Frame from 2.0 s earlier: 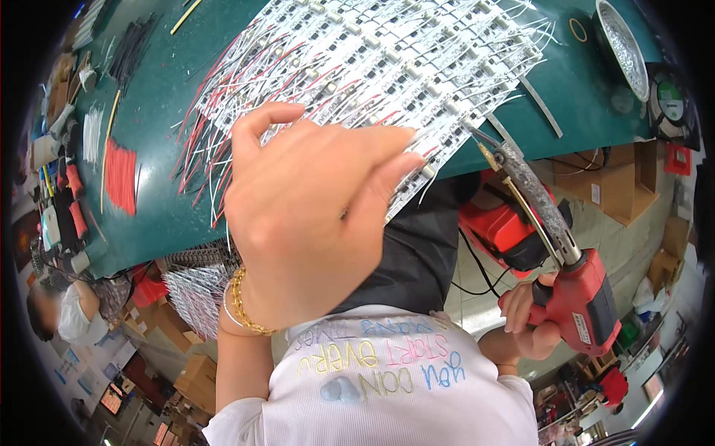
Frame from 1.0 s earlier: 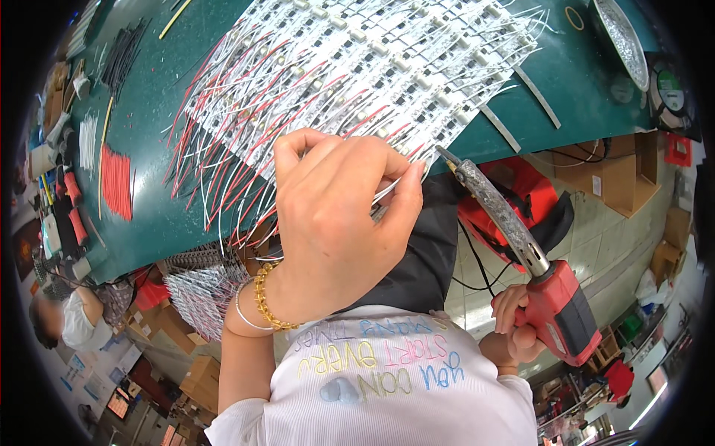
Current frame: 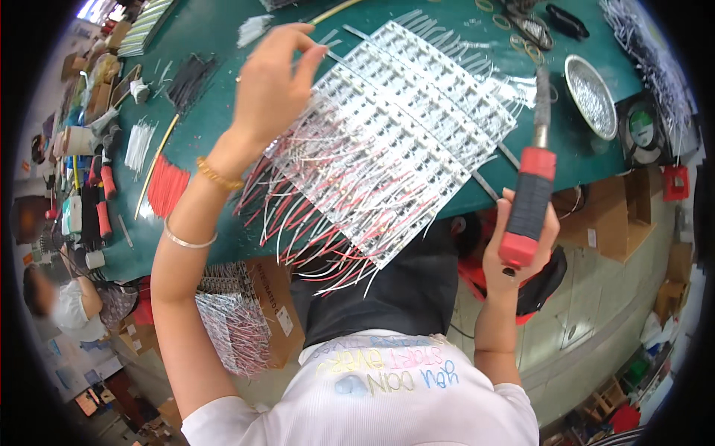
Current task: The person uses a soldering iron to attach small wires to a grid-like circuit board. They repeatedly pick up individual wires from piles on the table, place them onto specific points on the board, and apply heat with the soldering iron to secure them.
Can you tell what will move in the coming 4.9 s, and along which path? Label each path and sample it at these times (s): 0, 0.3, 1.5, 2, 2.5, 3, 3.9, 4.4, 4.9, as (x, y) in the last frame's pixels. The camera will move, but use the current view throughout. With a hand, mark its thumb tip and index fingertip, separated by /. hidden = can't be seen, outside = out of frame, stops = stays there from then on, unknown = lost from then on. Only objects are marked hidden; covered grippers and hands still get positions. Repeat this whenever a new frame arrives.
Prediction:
red soldering gun: (535, 178) (506, 170) (508, 150) (506, 144) (529, 133) (543, 147) (515, 186) (497, 193) (489, 196)
thin metal strip: (411, 116) (409, 119) (409, 108) (411, 106) (407, 102) (413, 103) (398, 118) (383, 129) (382, 137)
left hand: (322, 52)/(311, 51) (352, 69)/(344, 66) (353, 63)/(347, 59) (353, 64)/(347, 58) (351, 64)/(345, 59) (351, 60)/(346, 55) (324, 44)/(318, 48) (310, 74)/(306, 77) (319, 88)/(311, 87)
right hand: (502, 206)/(536, 193) (484, 207)/(519, 183) (499, 197)/(518, 170) (494, 191)/(519, 165) (503, 177)/(528, 163) (495, 187)/(516, 172) (465, 206)/(491, 194) (471, 212)/(482, 201) (466, 230)/(489, 209)

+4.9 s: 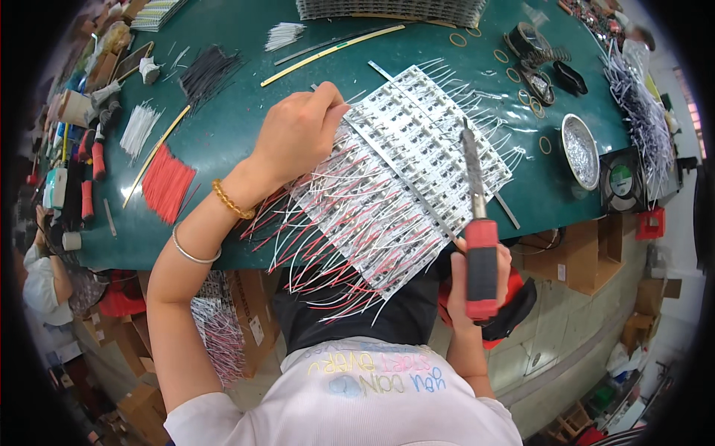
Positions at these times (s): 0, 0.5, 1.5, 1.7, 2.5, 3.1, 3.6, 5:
red soldering gun: (480, 232) (622, 187) (491, 163) (504, 156) (510, 173) (498, 176) (534, 180) (550, 208)
left hand: (343, 111)/(334, 108) (351, 110)/(342, 111) (354, 125)/(348, 128) (355, 125)/(349, 128) (362, 138)/(350, 138) (365, 138)/(350, 138) (365, 133)/(350, 136) (144, 124)/(139, 121)
right hand: (457, 259)/(480, 243) (578, 236)/(572, 195) (492, 209)/(498, 192) (506, 203)/(499, 183) (518, 219)/(507, 196) (506, 220)/(502, 199) (517, 227)/(517, 197) (526, 248)/(527, 216)

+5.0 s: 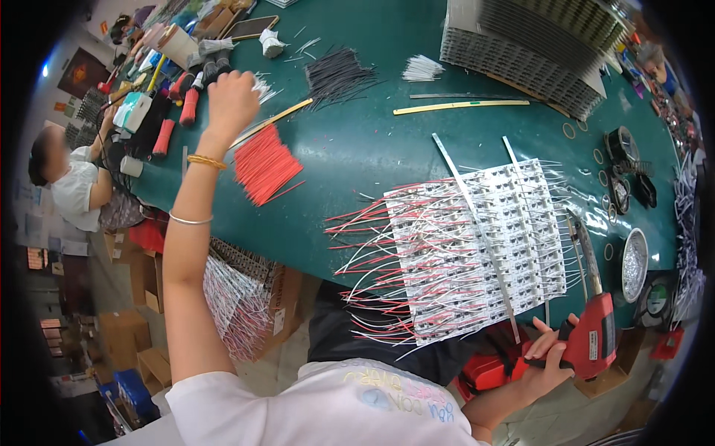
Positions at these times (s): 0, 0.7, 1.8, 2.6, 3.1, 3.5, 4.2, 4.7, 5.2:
red soldering gun: (595, 312) (596, 320) (592, 304) (566, 297) (567, 298) (569, 302) (582, 311) (569, 319) (571, 319)
bunch of short white wires: (257, 89) (346, 79) (467, 201) (476, 215) (478, 214) (479, 214) (491, 193) (483, 222) (487, 219)
left hand: (259, 93)/(254, 87) (342, 93)/(341, 95) (477, 204)/(469, 201) (473, 220)/(468, 215) (473, 219)/(469, 218) (474, 219)/(469, 217) (476, 200)/(473, 198) (477, 225)/(472, 225) (478, 223)/(477, 224)
right hand: (564, 340)/(575, 313) (561, 353)/(576, 325) (567, 348)/(571, 307) (559, 342)/(549, 311) (558, 343)/(548, 314) (557, 345)/(552, 311) (567, 350)/(561, 317) (559, 363)/(556, 322) (559, 362)/(552, 323)

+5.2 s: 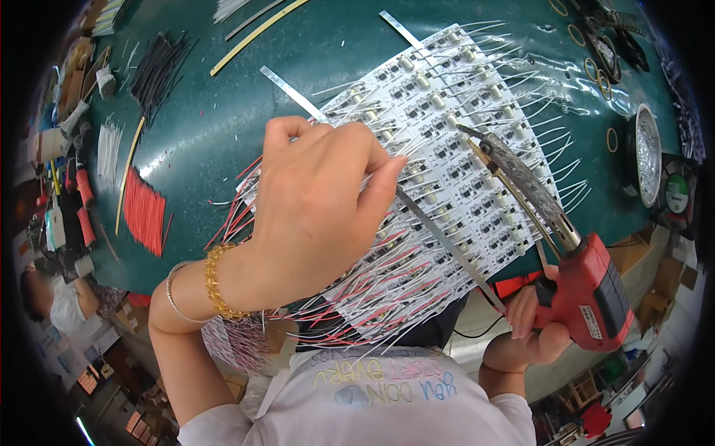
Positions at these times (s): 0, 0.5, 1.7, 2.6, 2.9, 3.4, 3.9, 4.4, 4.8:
red soldering gun: (578, 259) (563, 265) (583, 267) (561, 276) (560, 278) (562, 281) (574, 285) (556, 301) (541, 306)
bunch of short white wires: (395, 157) (400, 161) (410, 171) (395, 173) (395, 173) (393, 175) (419, 188) stops
left hand: (385, 168)/(378, 174) (389, 167)/(379, 180) (390, 182)/(391, 184) (398, 181)/(386, 181) (400, 176)/(385, 179) (399, 180)/(384, 183) (393, 192)/(392, 195) (417, 190)/(407, 196) (418, 190)/(404, 194)
right hand: (565, 336)/(552, 258) (555, 340)/(539, 268) (567, 345)/(546, 271) (548, 352)/(534, 284) (545, 351)/(532, 289) (544, 354)/(531, 283) (553, 353)/(543, 285) (538, 371)/(527, 302) (511, 358)/(512, 324)

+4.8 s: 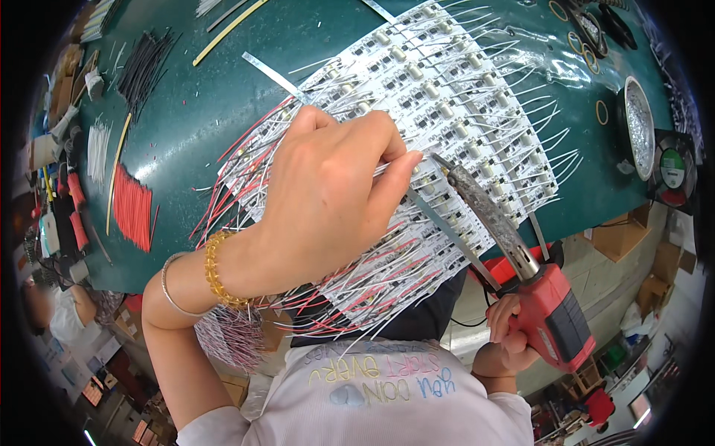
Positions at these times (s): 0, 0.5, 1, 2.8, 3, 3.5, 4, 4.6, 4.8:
red soldering gun: (540, 288) (557, 287) (561, 300) (541, 296) (550, 301) (563, 308) (539, 309) stops
bunch of short white wires: (402, 159) (401, 158) (417, 193) (408, 187) (408, 188) (425, 206) (428, 205) stops
left hand: (405, 166)/(391, 169) (408, 163)/(391, 165) (410, 189)/(407, 196) (408, 181)/(400, 186) (408, 181)/(398, 186) (422, 196)/(419, 205) stops
right hand: (512, 342)/(510, 307) (537, 354)/(529, 280) (540, 366)/(529, 294) (522, 357)/(520, 297) (527, 360)/(521, 291) (536, 367)/(532, 295) (518, 369)/(512, 312) (524, 370)/(517, 299) (520, 367)/(517, 298)

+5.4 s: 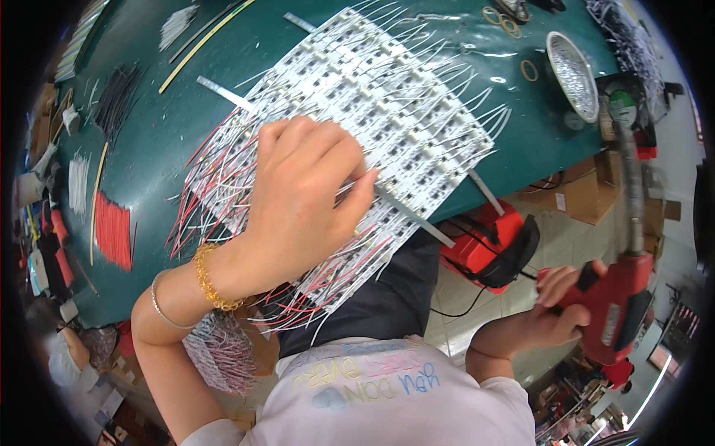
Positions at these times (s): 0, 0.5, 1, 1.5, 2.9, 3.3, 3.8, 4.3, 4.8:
red soldering gun: (628, 273) (616, 225) (550, 273) (524, 274) (551, 229) (549, 231) (548, 259) (537, 290) (515, 292)
bunch of short white wires: (360, 178) (365, 153) (389, 179) (398, 183) hidden hidden hidden hidden hidden
single short white wire: hidden hidden hidden hidden hidden (74, 176) (263, 175) (396, 202) (399, 201)
left hand: (360, 174)/(353, 178) (351, 155)/(354, 149) (379, 187)/(373, 191) (381, 190)/(377, 195) (81, 184)/(77, 188) (73, 177)/(71, 182) (239, 181)/(233, 177) (373, 211)/(376, 209) (369, 208)/(368, 209)
right hand: (583, 323)/(602, 255) (585, 255)/(589, 221) (528, 330)/(518, 260) (512, 332)/(495, 282) (529, 278)/(523, 234) (525, 285)/(523, 240) (526, 319)/(518, 258) (531, 352)/(507, 289) (503, 344)/(486, 321)

